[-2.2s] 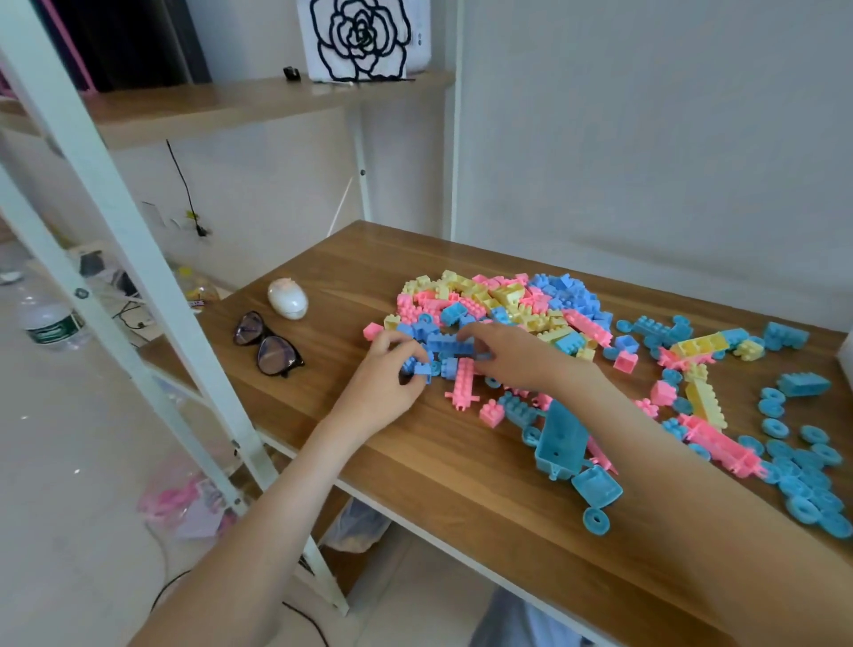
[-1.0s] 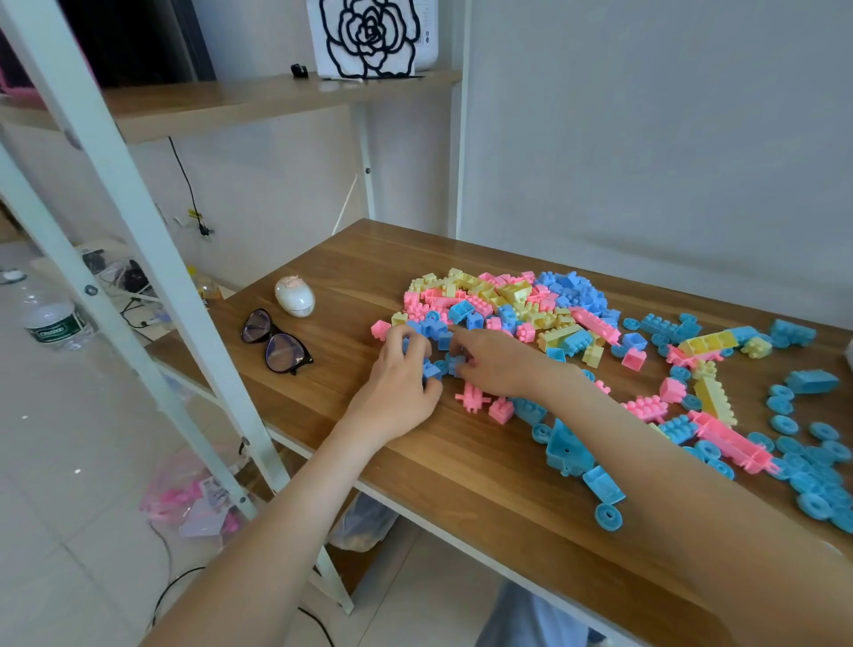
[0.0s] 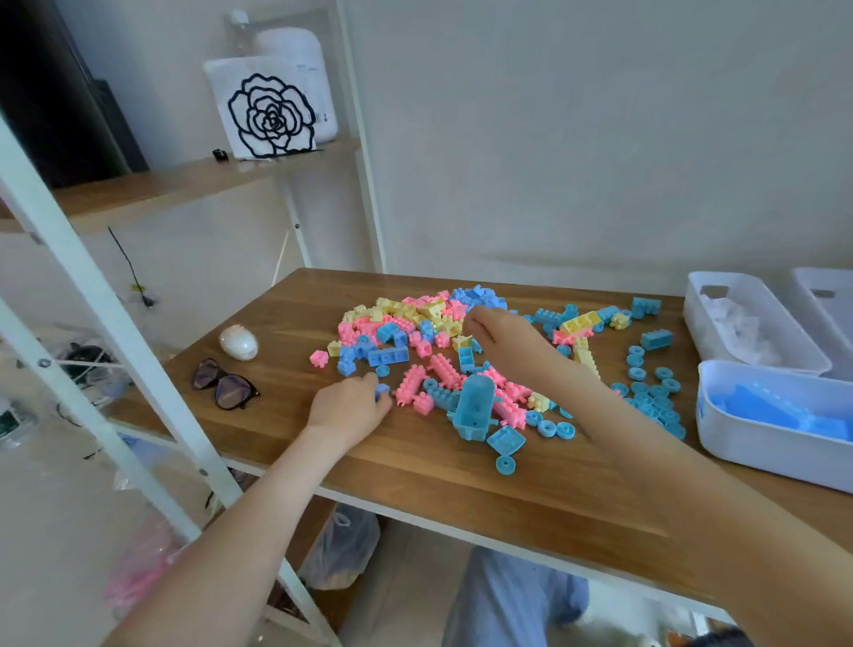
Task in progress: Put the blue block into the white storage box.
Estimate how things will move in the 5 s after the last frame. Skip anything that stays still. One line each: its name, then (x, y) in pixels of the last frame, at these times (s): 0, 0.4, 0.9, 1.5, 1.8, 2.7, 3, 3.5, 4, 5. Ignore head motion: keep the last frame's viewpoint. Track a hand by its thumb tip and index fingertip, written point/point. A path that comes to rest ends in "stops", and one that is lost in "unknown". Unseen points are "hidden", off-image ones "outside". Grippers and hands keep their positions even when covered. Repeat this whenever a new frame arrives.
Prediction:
handful of small blue blocks: (381, 390) (537, 333) (826, 372) hidden hidden hidden hidden hidden hidden hidden
long blue block: (388, 356) (388, 356) (388, 356) (388, 356) (388, 356) (388, 356) (388, 356) (388, 356) (368, 353) (365, 346)
left hand: (386, 383)/(371, 388) (547, 319)/(530, 334) (846, 371)/(812, 380) (806, 404)/(843, 380) (804, 381)/(802, 375) (736, 347)/(744, 347) (566, 327)/(567, 324) (353, 369)/(349, 340) (357, 354)/(351, 339) (362, 348)/(354, 345)
right hand: (473, 320)/(469, 335) (579, 319)/(567, 332) (846, 362)/(841, 391) outside/(833, 382) outside (779, 346)/(766, 338) (622, 352)/(610, 345) (404, 350)/(390, 328) (370, 355)/(350, 338) (366, 343)/(374, 350)

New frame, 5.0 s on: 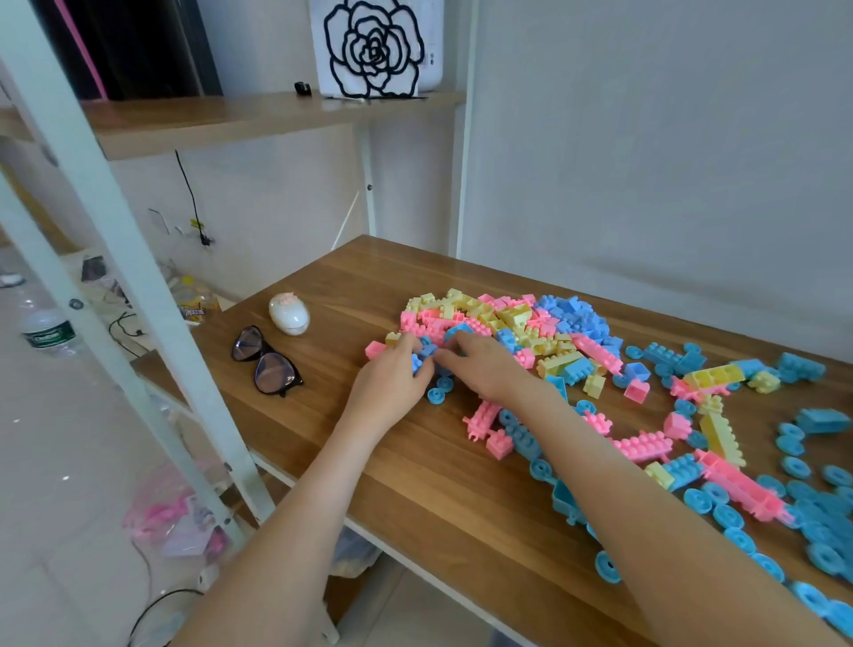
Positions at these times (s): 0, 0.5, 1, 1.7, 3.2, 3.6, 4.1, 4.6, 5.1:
handful of blue blocks: (417, 360) (417, 354) (672, 397) hidden hidden hidden hidden hidden hidden
long blue block: (431, 348) (502, 345) (713, 393) hidden hidden hidden hidden hidden hidden
small blue block: hidden hidden hidden hidden hidden (469, 356) (454, 341) (447, 343) (444, 336)
few small blue blocks: hidden hidden hidden hidden (509, 343) (503, 344) (495, 355) (492, 372) (556, 313)
left hand: (429, 351)/(419, 345) (421, 347)/(416, 341) (706, 390)/(691, 401) outside (469, 351)/(477, 333) (463, 346)/(471, 342) (459, 341)/(466, 329) (455, 340)/(456, 340) (447, 334)/(448, 335)
right hand: (434, 347)/(441, 355) (479, 340)/(479, 340) (698, 361)/(694, 372) outside (544, 339)/(518, 328) (512, 345)/(498, 334) (484, 362)/(486, 346) (480, 372)/(484, 364) (550, 316)/(536, 308)

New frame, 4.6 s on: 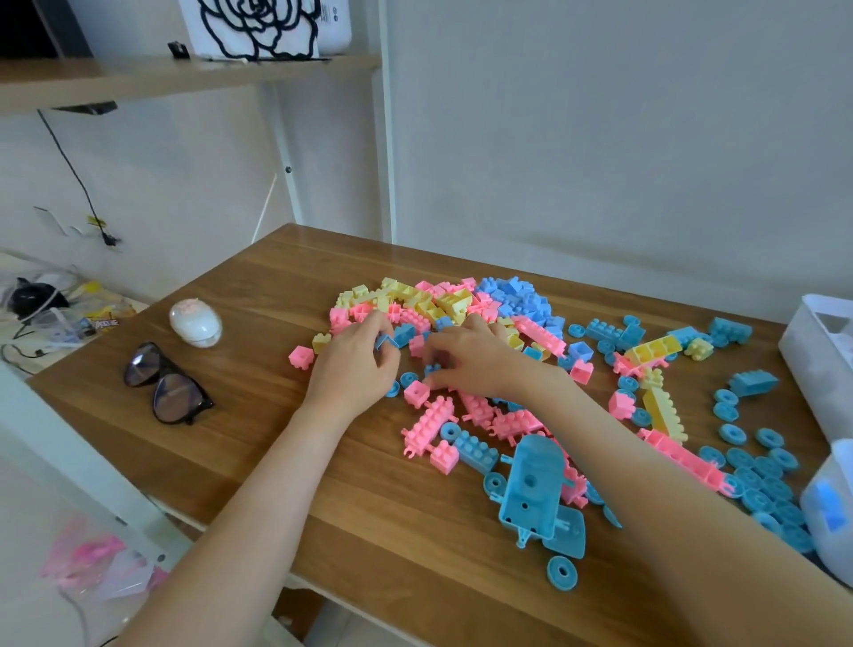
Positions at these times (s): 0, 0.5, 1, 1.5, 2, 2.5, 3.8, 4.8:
small blue block: (381, 341) (378, 333) (417, 320) (674, 321) hidden hidden hidden hidden
few small blue blocks: (432, 368) (494, 299) (577, 337) hidden hidden hidden hidden hidden
left hand: (390, 337)/(390, 337) (380, 331)/(382, 332) (434, 308)/(427, 318) (691, 320)/(681, 335) outside (573, 315)/(561, 250) (505, 324)/(520, 317) (489, 308)/(494, 262)
right hand: (419, 370)/(423, 361) (489, 302)/(473, 295) (571, 349)/(579, 340) (704, 368)/(707, 366) outside (724, 371)/(698, 336) (533, 330)/(518, 300) (532, 318)/(542, 302)

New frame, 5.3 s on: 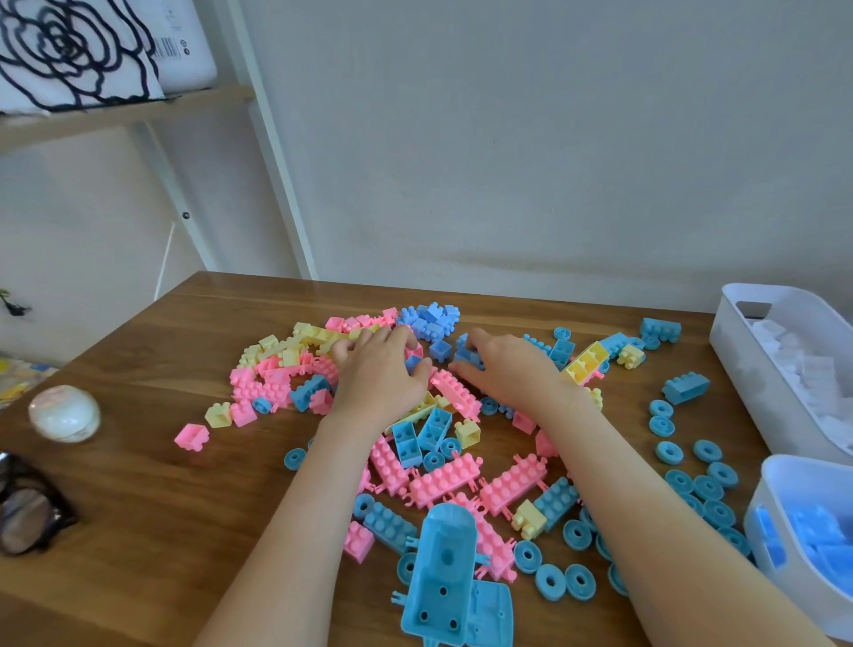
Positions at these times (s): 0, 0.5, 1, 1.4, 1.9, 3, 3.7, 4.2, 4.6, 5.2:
handful of blue blocks: (413, 363) (414, 367) hidden hidden hidden (545, 464) (650, 462) outside hidden hidden
handful of blue blocks: (468, 352) (466, 346) (506, 317) (562, 377) (623, 427) (627, 412) outside outside hidden hidden
left hand: (429, 348)/(417, 340) (428, 350)/(420, 347) (429, 322)/(428, 332) (523, 345)/(543, 385) (627, 395)/(627, 428) (545, 463)/(556, 446) (661, 455)/(661, 450) outside outside (506, 420)/(530, 392)
right hand: (450, 358)/(463, 336) (453, 351)/(458, 326) (484, 292)/(497, 291) (541, 336)/(544, 362) (613, 356)/(584, 379) (643, 351)/(591, 374) (836, 381)/(798, 421) outside outside (622, 401)/(590, 386)

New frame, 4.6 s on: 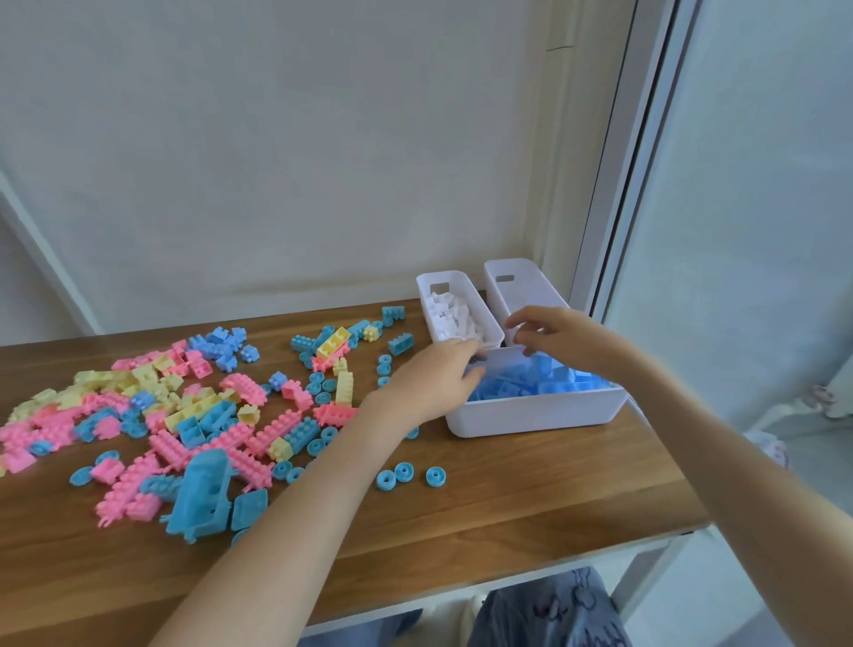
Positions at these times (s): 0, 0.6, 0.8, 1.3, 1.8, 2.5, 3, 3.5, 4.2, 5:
bunch of small blue blocks: (215, 344) (215, 344) (215, 344) (215, 344) (219, 347) (230, 352) (240, 379) (198, 373) (259, 371) (465, 337)
bunch of small blue blocks: hidden hidden hidden (239, 350) (242, 345) (244, 347) (255, 372) (295, 362) (364, 345) (539, 339)
left hand: (481, 360)/(489, 346) (240, 377)/(259, 358) (183, 393)/(210, 382) (199, 346)/(230, 330) (237, 364)/(221, 313) (245, 363)/(236, 337) (233, 385)/(242, 361) (204, 364)/(199, 344) (260, 344)/(274, 347) (477, 323)/(484, 328)
right hand: (522, 331)/(503, 328) (308, 346)/(300, 346) (280, 375)/(254, 362) (253, 346)/(258, 348) (226, 365)/(227, 321) (234, 355)/(234, 336) (239, 382)/(246, 378) (271, 341)/(268, 349) (345, 332)/(331, 344) (523, 293)/(517, 331)

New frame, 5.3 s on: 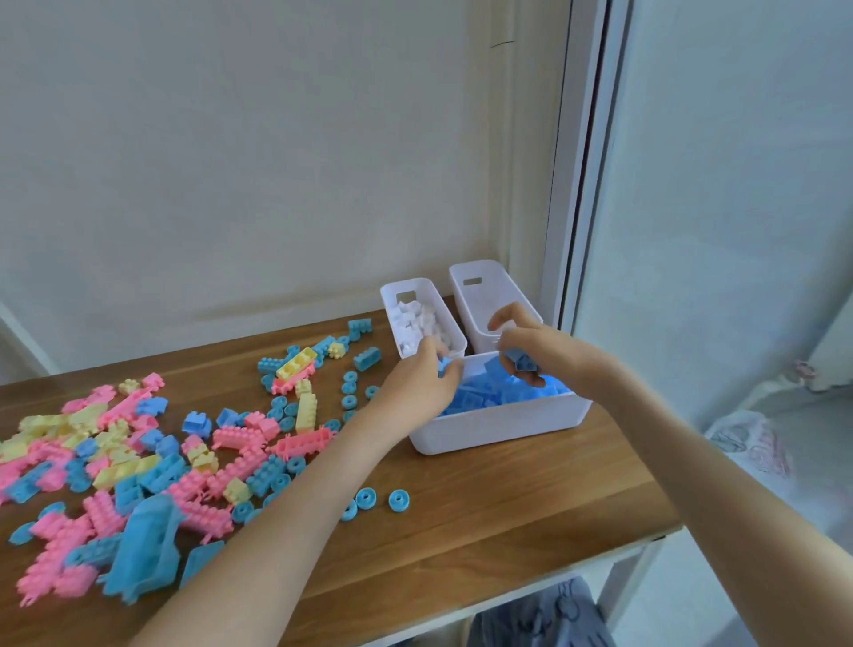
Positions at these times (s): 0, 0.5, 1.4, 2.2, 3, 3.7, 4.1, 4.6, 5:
few small blue blocks: (231, 419) (231, 419) (231, 419) hidden (176, 430) (110, 427) (147, 404) hidden hidden
left hand: (462, 354)/(448, 356) (446, 352)/(452, 333) (433, 370)/(458, 361) (238, 398)/(254, 386) (44, 483)/(51, 448) (114, 450)/(94, 413) (102, 444)/(98, 432) (91, 448)/(87, 442) (105, 450)/(97, 448)
right hand: (498, 342)/(490, 331) (459, 362)/(456, 291) (491, 367)/(467, 342) (276, 394)/(257, 373) (156, 443)/(165, 429) (98, 423)/(105, 422) (143, 411)/(122, 419) (139, 441)/(152, 404) (170, 368)/(184, 390)

